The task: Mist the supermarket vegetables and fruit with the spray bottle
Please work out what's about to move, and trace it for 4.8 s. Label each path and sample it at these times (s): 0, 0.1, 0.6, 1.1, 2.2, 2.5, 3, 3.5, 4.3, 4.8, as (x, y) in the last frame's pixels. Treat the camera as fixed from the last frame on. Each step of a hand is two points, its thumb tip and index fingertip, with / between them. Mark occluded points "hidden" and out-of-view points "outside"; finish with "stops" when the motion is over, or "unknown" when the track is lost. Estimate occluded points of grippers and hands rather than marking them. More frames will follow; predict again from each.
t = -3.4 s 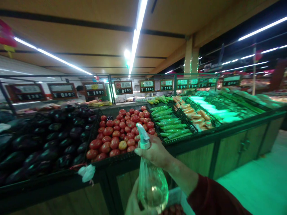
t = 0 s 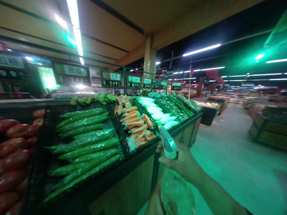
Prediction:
clear spray bottle: (175, 179) (171, 175) (149, 165) (160, 154) (203, 137) (210, 137) (211, 135) (188, 125) (164, 123) (170, 120)
right hand: (159, 159)/(158, 145) (155, 155)/(156, 147) (134, 153)/(133, 142) (150, 137)/(150, 132) (195, 122)/(190, 118) (203, 122)/(199, 120) (206, 120)/(201, 118) (182, 114)/(180, 112) (157, 116)/(155, 112) (162, 116)/(161, 113)

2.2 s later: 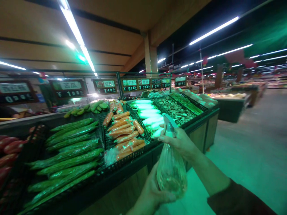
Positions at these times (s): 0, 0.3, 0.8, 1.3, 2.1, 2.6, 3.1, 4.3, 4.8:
clear spray bottle: (171, 160) (188, 158) (196, 153) (169, 135) (145, 132) (150, 128) (170, 121) (193, 113) (201, 110)
left hand: (175, 202)/(169, 158) (192, 200)/(182, 160) (201, 186)/(191, 154) (169, 155)/(168, 137) (147, 143)/(149, 141) unknown
right hand: (159, 136)/(161, 129) (176, 135)/(176, 131) (187, 130)/(186, 125) (161, 121)/(162, 117) (133, 125)/(133, 120) (141, 124)/(141, 120) (162, 114)/(160, 112) (186, 104)/(184, 103) (195, 101)/(194, 100)

